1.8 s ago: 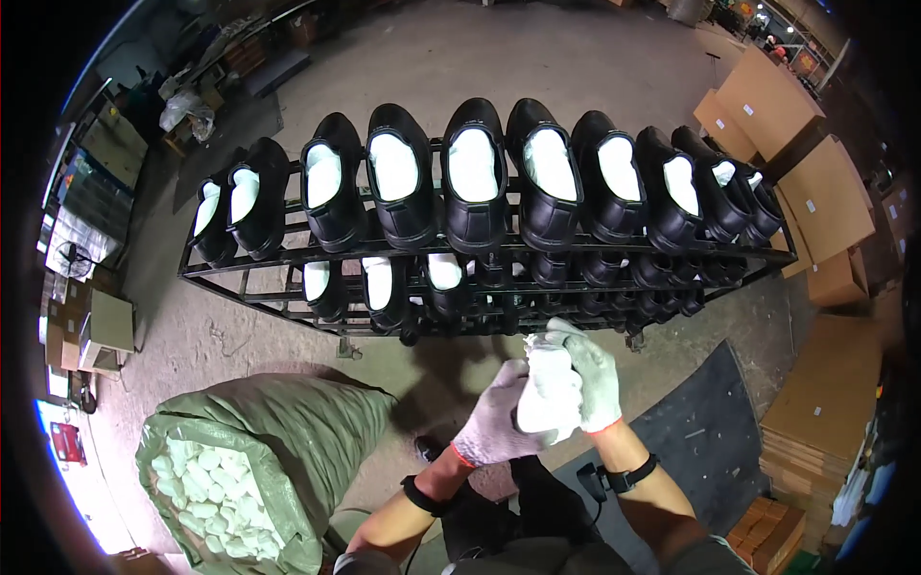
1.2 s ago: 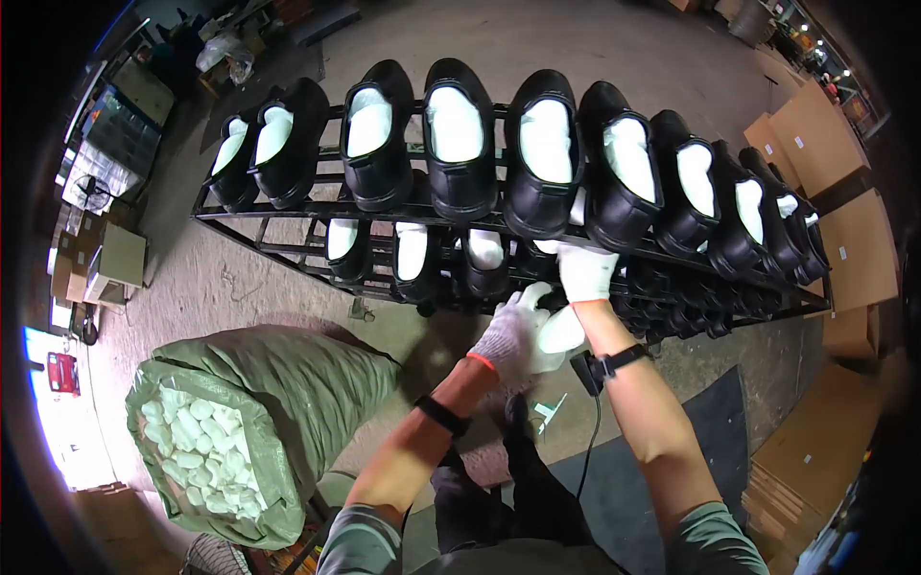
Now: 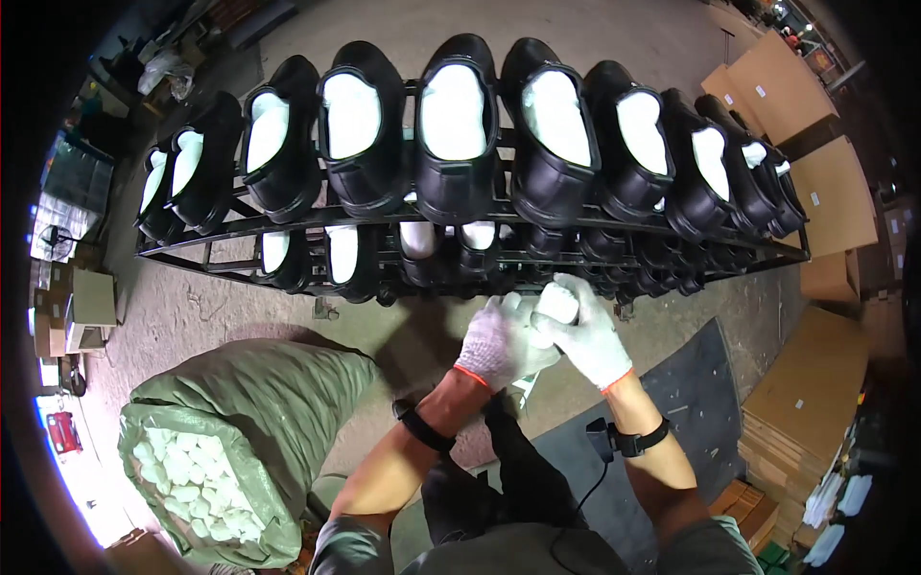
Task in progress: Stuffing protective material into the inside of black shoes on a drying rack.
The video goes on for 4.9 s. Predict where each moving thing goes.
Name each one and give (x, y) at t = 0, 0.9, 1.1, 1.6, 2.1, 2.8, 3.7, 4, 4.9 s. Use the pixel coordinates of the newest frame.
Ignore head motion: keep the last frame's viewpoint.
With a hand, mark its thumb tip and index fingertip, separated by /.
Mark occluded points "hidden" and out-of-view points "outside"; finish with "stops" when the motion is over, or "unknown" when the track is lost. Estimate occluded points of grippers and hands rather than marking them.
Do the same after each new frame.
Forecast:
white foam shoe insert: (555, 306) (559, 222) (561, 223) (566, 224) stops
white foam shoe insert: (535, 352) (556, 320) (554, 329) (556, 335) (559, 359) (831, 273) hidden hidden hidden
left hand: (550, 352)/(532, 313) (566, 295)/(548, 250) (564, 301)/(547, 257) (563, 306)/(549, 265) (553, 328)/(548, 315) (748, 297)/(739, 289) (721, 153)/(717, 147) (743, 168)/(741, 160) (373, 386)/(359, 370)
right hand: (539, 321)/(556, 278) (531, 200)/(541, 184) (524, 202)/(539, 174) (534, 202)/(543, 194) (574, 289)/(591, 249) (822, 272)/(846, 253) (745, 173)/(745, 165) (771, 183)/(772, 168) unknown

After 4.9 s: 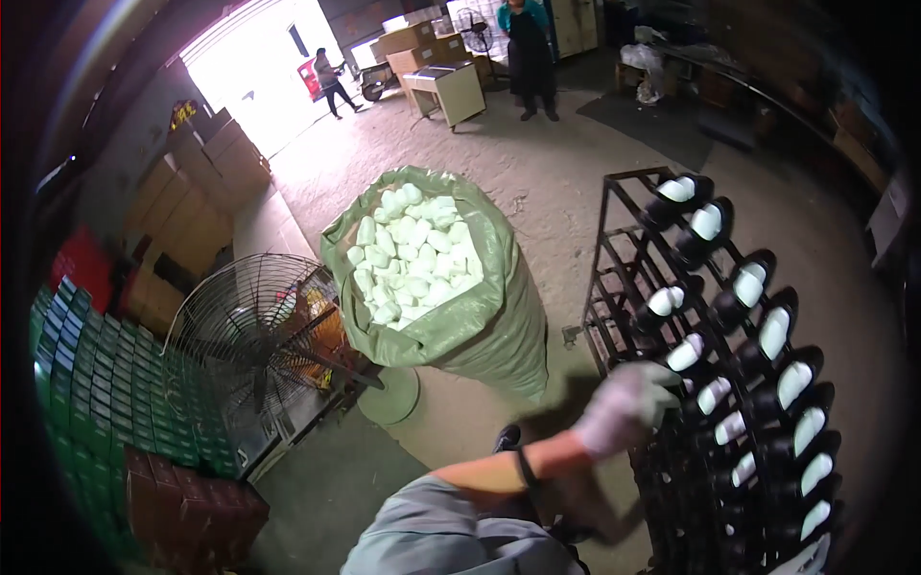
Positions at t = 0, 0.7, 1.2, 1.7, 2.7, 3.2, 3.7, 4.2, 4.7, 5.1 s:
white foam shoe insert: hidden hidden (460, 275) (740, 543) hidden hidden hidden hidden hidden hidden
white foam shoe insert: hidden hidden (440, 300) (665, 501) hidden hidden outside outside outside hidden
left hand: (656, 415)/(667, 404) (427, 314)/(418, 302) (435, 313)/(430, 291) (671, 525)/(698, 501) (807, 546)/(809, 551) unknown

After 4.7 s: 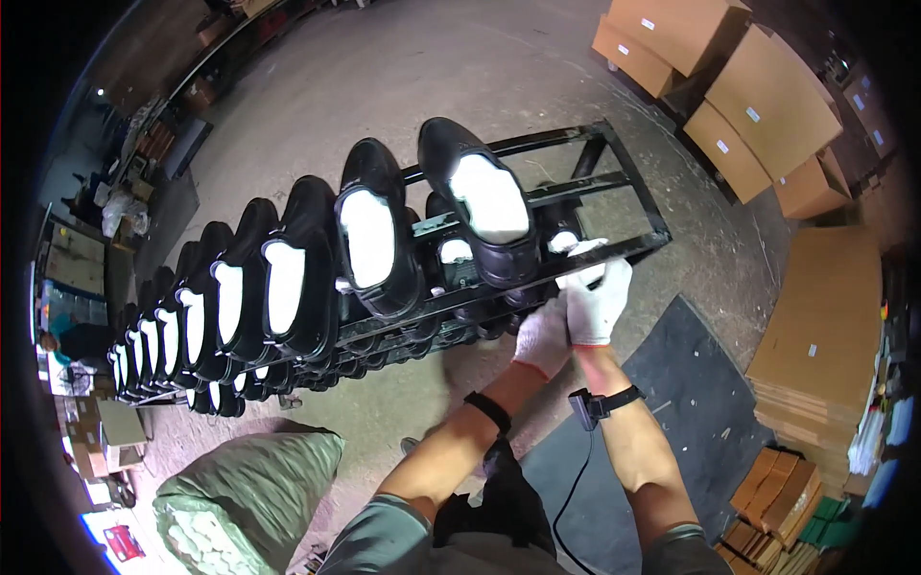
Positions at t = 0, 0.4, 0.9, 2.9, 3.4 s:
white foam shoe insert: hidden hidden hidden (196, 539) (211, 515)
left hand: (576, 319)/(572, 303) (594, 314)/(589, 288) (587, 308)/(580, 272) (231, 527)/(232, 526) (240, 542)/(227, 520)
right hand: (577, 265)/(598, 250) (587, 246)/(600, 222) (587, 251)/(591, 243) (217, 545)/(205, 525) (234, 514)/(216, 499)

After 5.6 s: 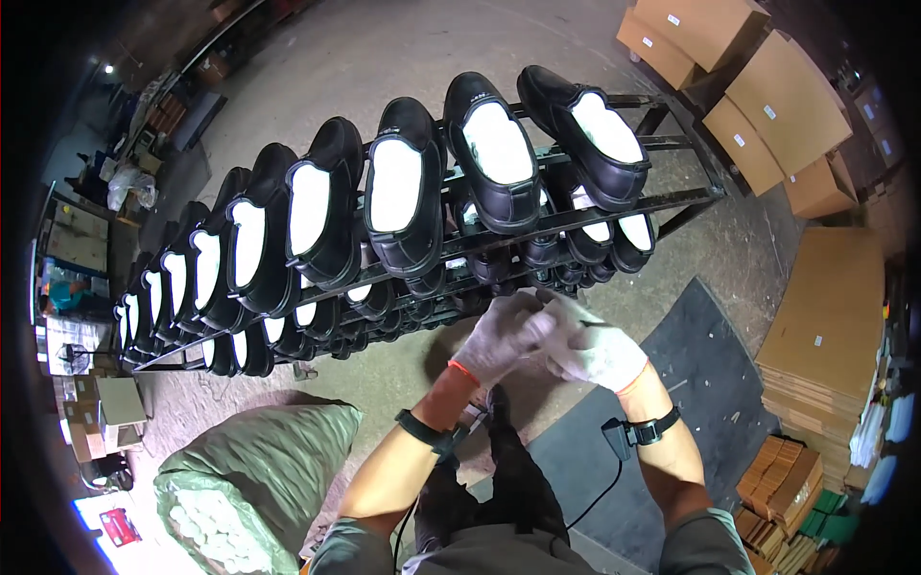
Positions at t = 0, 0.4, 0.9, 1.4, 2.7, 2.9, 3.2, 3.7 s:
white foam shoe insert: (558, 325) (561, 227) hidden hidden (537, 241) stops
white foam shoe insert: hidden (553, 297) hidden hidden (521, 280) (490, 259) hidden hidden
left hand: (557, 328)/(551, 313) (555, 315)/(540, 257) (545, 299)/(543, 276) (550, 295)/(540, 279) (530, 314)/(509, 263) (501, 287)/(477, 252) (509, 297)/(492, 273) (405, 431)/(395, 416)
right hand: (583, 344)/(540, 309) (561, 211)/(556, 221) (523, 216)/(540, 188) (520, 213)/(533, 194) (524, 296)/(532, 253) (516, 241)/(517, 226) (479, 239)/(487, 229) (490, 227)/(497, 218)

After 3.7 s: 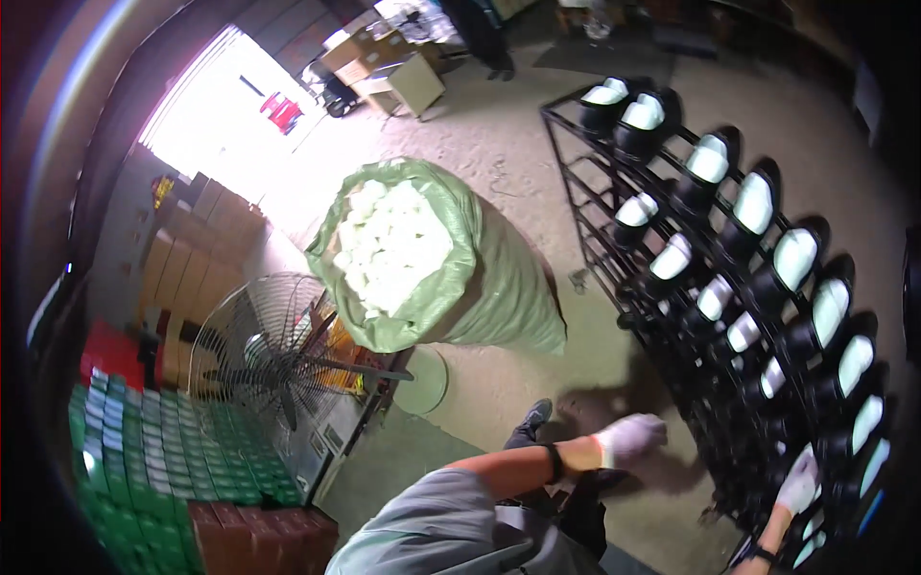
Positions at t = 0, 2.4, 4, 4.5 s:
white foam shoe insert: hidden (696, 425) (789, 411) (789, 411)
white foam shoe insert: hidden (615, 429) (618, 355) (670, 283)
left hand: (647, 455)/(659, 442) (625, 431)/(658, 411) (611, 335)/(607, 348) (647, 310)/(654, 278)
right hand: (808, 455)/(811, 455) (704, 420)/(720, 421) (610, 366)/(632, 336) (678, 275)/(688, 275)

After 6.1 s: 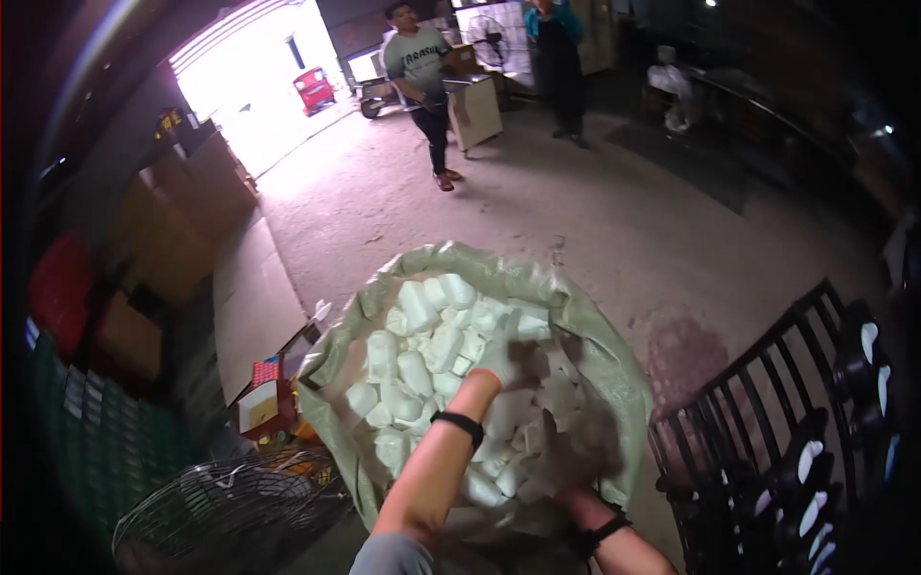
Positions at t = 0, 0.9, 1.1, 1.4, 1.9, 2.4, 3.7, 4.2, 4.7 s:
white foam shoe insert: hidden (728, 562) outside outside hidden hidden hidden hidden hidden
white foam shoe insert: hidden (710, 535) (712, 556) (725, 574) (715, 561) hidden outside hidden hidden
white foam shoe insert: hidden outside outside outside outside (709, 569) outside outside outside
left hand: (548, 383)/(539, 340) outside/(697, 553) outside/(700, 574) outside outside/(696, 573) outside/(709, 568) outside outside/(747, 572) outside/(745, 572)
right hand: (526, 457)/(542, 420) (740, 568)/(745, 546) outside outside (776, 515)/(789, 508) (763, 523)/(773, 515) outside (774, 542)/(786, 536) (762, 545)/(778, 537)

